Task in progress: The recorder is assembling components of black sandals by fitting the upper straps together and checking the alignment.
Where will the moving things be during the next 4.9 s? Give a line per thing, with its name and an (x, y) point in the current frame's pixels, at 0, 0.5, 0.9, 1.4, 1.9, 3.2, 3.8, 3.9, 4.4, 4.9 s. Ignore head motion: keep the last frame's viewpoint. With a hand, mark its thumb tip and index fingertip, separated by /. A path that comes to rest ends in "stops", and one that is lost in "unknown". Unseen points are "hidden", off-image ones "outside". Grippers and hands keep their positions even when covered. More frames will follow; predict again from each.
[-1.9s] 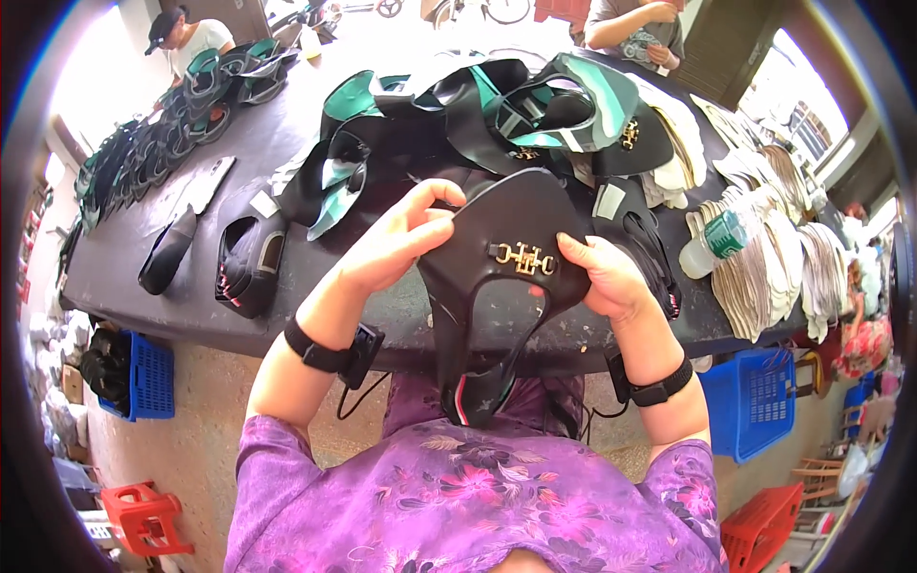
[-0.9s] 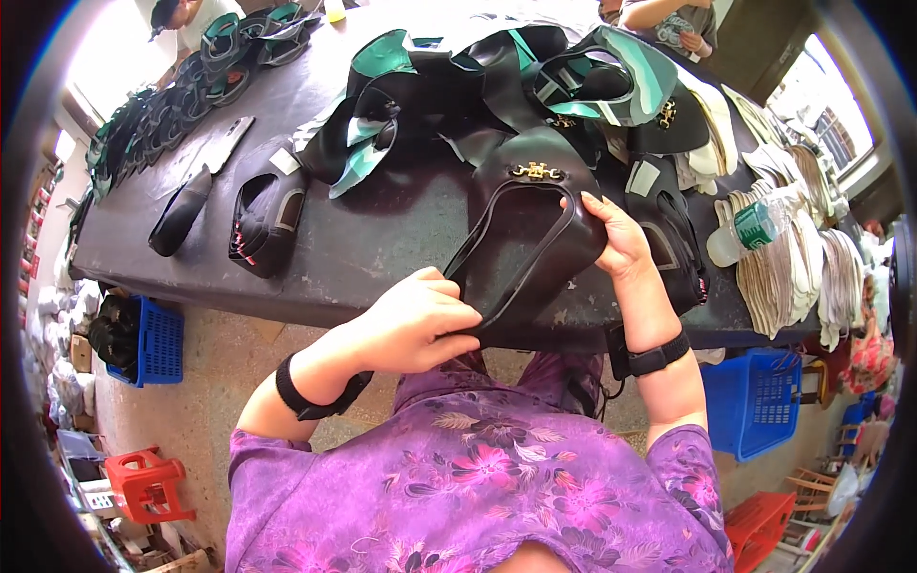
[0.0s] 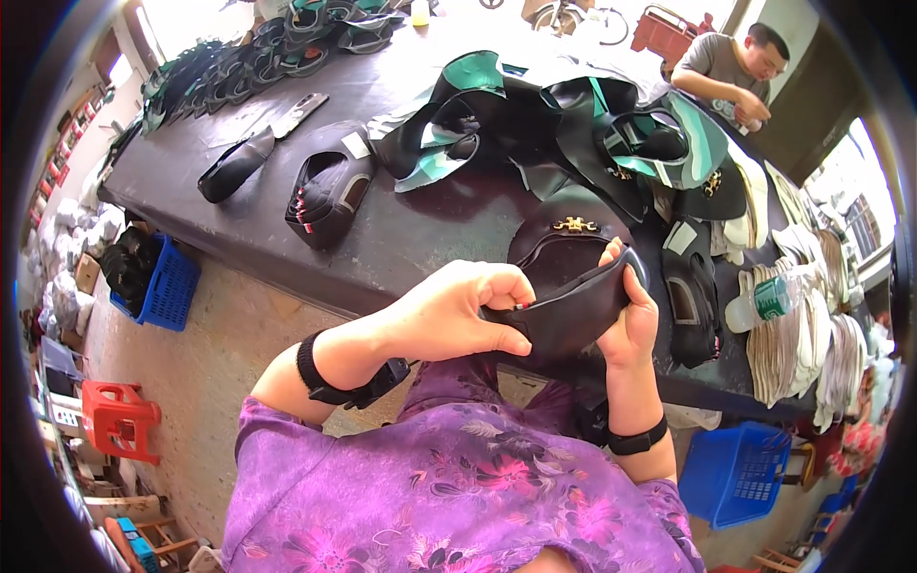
black shoe upper with gold buckle: (570, 279) (575, 283) (580, 288) (575, 303) (556, 278) (219, 172) (242, 148) (242, 159) stops
black shoe upper with gold buckle and teal inside: (662, 140) (662, 140) (662, 140) (662, 140) (662, 140) (662, 140) (662, 140) (662, 140) (675, 140) (679, 134)
left hand: (521, 351)/(522, 312) (559, 360)/(558, 329) (568, 318)/(566, 327) (551, 369)/(578, 303) (565, 377)/(592, 320) (195, 206)/(197, 194) (234, 163)/(220, 135) (294, 134)/(287, 102) (606, 184)/(621, 166) (630, 128)/(624, 129)
right hand: (636, 270)/(616, 239) (640, 270)/(625, 243) (641, 272)/(625, 244) (643, 353)/(613, 363) (601, 362)/(596, 352) (579, 358)/(575, 338) (505, 566)/outside outside outside outside

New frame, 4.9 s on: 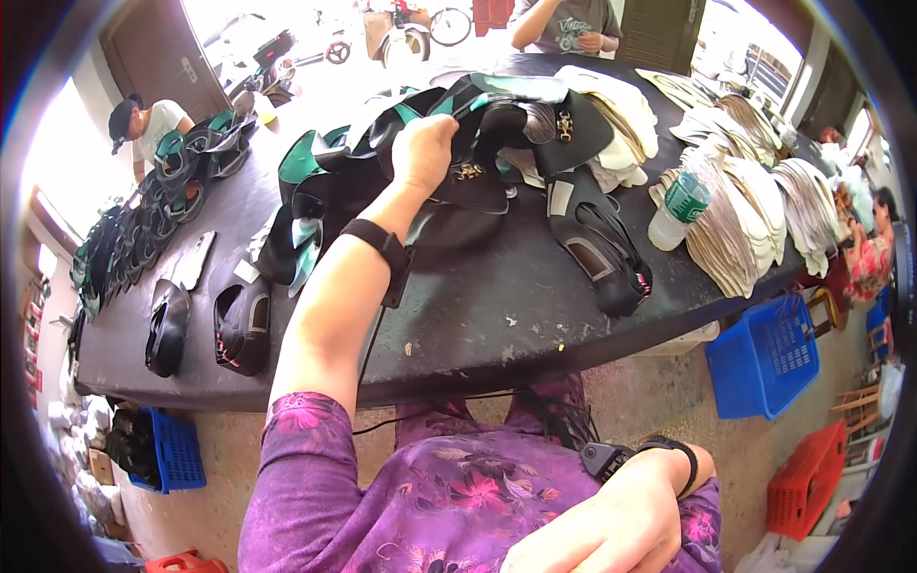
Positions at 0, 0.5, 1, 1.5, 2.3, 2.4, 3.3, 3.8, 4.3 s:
black shoe upper with gold buckle and teal inside: (494, 107) (494, 276) (484, 280) (482, 279) (594, 243) (619, 223) (508, 336) (477, 344) (474, 340)
black fabric shoe lining with striped heel tab: (242, 324) (242, 324) (242, 324) (240, 326) (322, 205) (382, 186) (485, 269) stops
left hand: (451, 130)/(449, 134) (454, 337)/(467, 326) (298, 342)/(275, 314) (259, 374)/(238, 360) (287, 222)/(286, 214) (445, 294)/(434, 292) (414, 286)/(448, 282) (415, 312)/(408, 242) (385, 285)/(406, 284)
right hand: outside outside (652, 568)/outside (486, 386)/(498, 344) (688, 283)/(681, 223) (717, 298)/(719, 222) (538, 439)/(512, 427) (520, 435)/(518, 416) (522, 430)/(511, 416)

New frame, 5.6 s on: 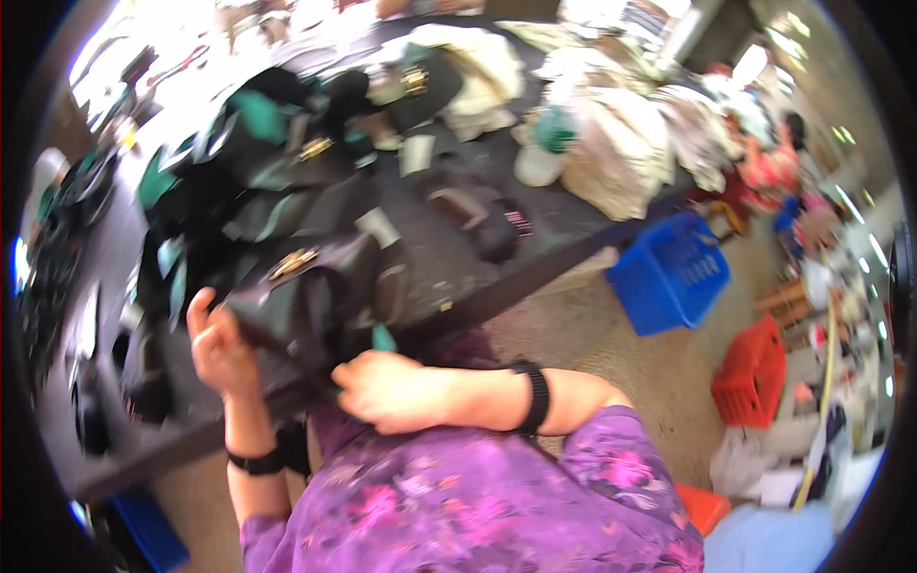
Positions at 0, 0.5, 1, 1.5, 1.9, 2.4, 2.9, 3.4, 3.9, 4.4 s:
black shoe upper with gold buckle and teal inside: (301, 308) (313, 319) (324, 298) (341, 290) (340, 295) (366, 294) (354, 189) (351, 249) (345, 247) (337, 243)
black fabric shoe lining with striped heel tab: (365, 258) (365, 258) (365, 258) (365, 258) (365, 258) (364, 300) (337, 228) (377, 278) (369, 261) (368, 248)
left hand: (211, 328)/(210, 286) (235, 318)/(228, 294) (332, 391)/(351, 372) (352, 386)/(359, 367) (351, 394)/(361, 372) (337, 370)/(357, 337) (327, 336)/(332, 319) (373, 381)/(371, 341) (365, 360)/(352, 324) (358, 349)/(351, 303)
right hand: (382, 415)/(371, 399) (385, 427)/(389, 409) (385, 419)/(388, 404) (383, 404)/(383, 385) (380, 406)/(387, 396) (392, 422)/(395, 400) (384, 376)/(389, 357) (399, 367)/(386, 342) (388, 347)/(377, 320) (382, 333)/(366, 299)

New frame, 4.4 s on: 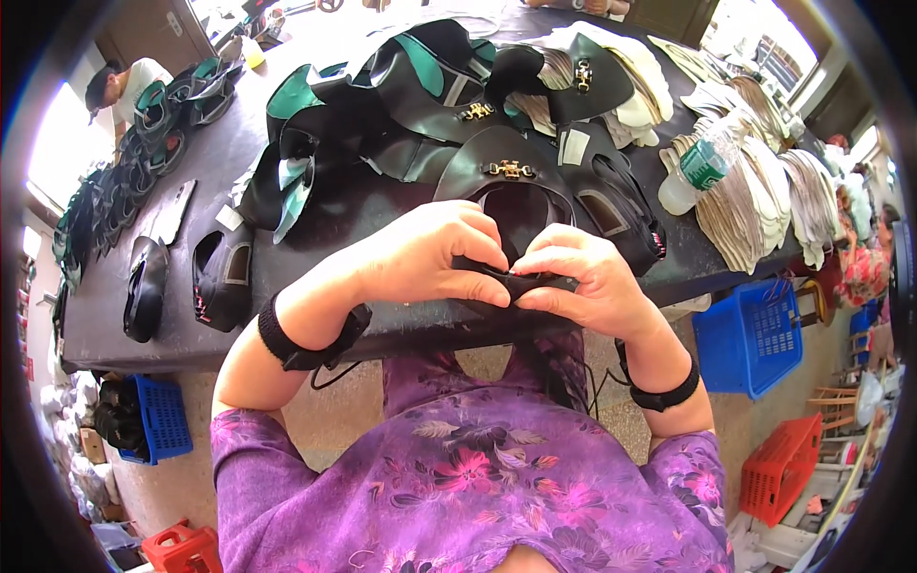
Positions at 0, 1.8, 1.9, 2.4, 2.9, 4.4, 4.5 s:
black shoe upper with gold buckle and teal inside: (504, 208) (502, 201) (500, 203) (502, 199) (503, 203) (498, 269) (499, 270)
black fabric shoe lining with striped heel tab: (516, 222) (508, 218) (507, 219) (510, 215) (516, 218) (490, 271) (491, 271)
left hand: (496, 315)/(499, 269) (502, 300)/(492, 282) (502, 300)/(489, 284) (493, 313)/(484, 284) (477, 343)/(481, 310) (445, 366)/(426, 349) (448, 368)/(428, 351)
right hand: (523, 306)/(519, 270) (512, 299)/(513, 278) (511, 298)/(511, 280) (505, 301)/(508, 281) (508, 318)/(511, 288) (523, 270)/(493, 257) (517, 268)/(487, 258)

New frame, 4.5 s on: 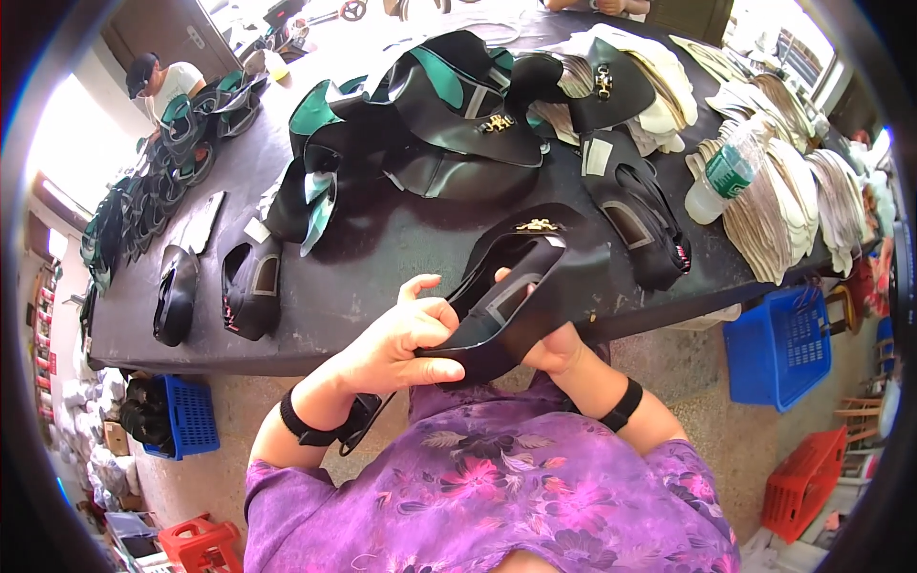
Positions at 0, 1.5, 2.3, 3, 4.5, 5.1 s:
black shoe upper with gold buckle and teal inside: (519, 286) (545, 288) (544, 290) (530, 265) (572, 279) (567, 271)
black fabric shoe lining with striped heel tab: (513, 286) (518, 302) (521, 310) (534, 292) (594, 302) (606, 303)
left hand: (464, 384)/(446, 366) (487, 392)/(472, 386) (485, 411)/(469, 406) (491, 393)/(523, 343) (562, 306)/(564, 301) (572, 347)/(582, 332)
right hand: (538, 283)/(508, 274) (556, 319)/(549, 294) (583, 289)/(579, 269) (568, 297)/(595, 241) (601, 382)/(620, 378) (621, 383)/(633, 373)

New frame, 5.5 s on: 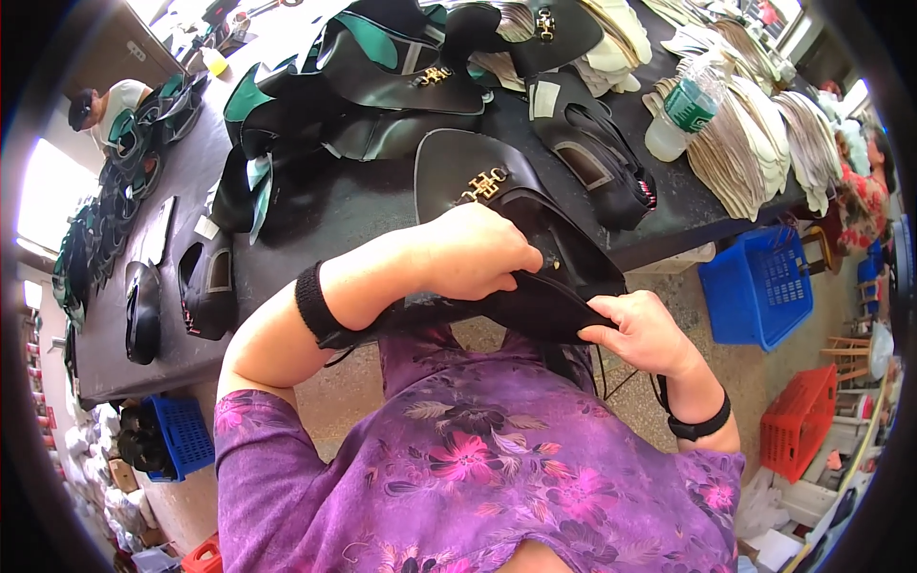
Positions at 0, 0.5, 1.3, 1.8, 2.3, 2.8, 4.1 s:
black shoe upper with gold buckle and teal inside: (523, 236) (524, 226) (516, 237) (505, 233) (511, 217) (539, 233) (424, 209)
black fabric shoe lining with striped heel tab: (556, 255) (553, 226) (541, 244) (531, 252) (522, 331) (531, 339) (421, 202)
left hand: (501, 289)/(511, 270) (480, 239)/(464, 202) (482, 234)/(485, 209) (457, 220)/(475, 199) (429, 191)/(453, 162) (450, 197)/(486, 150) (384, 284)/(413, 249)
right hand: (581, 335)/(588, 320) (518, 284)/(509, 272) (507, 308)/(518, 296) (538, 286)/(542, 259) (591, 222)/(541, 199) (640, 252)/(566, 197) (482, 305)/(455, 268)

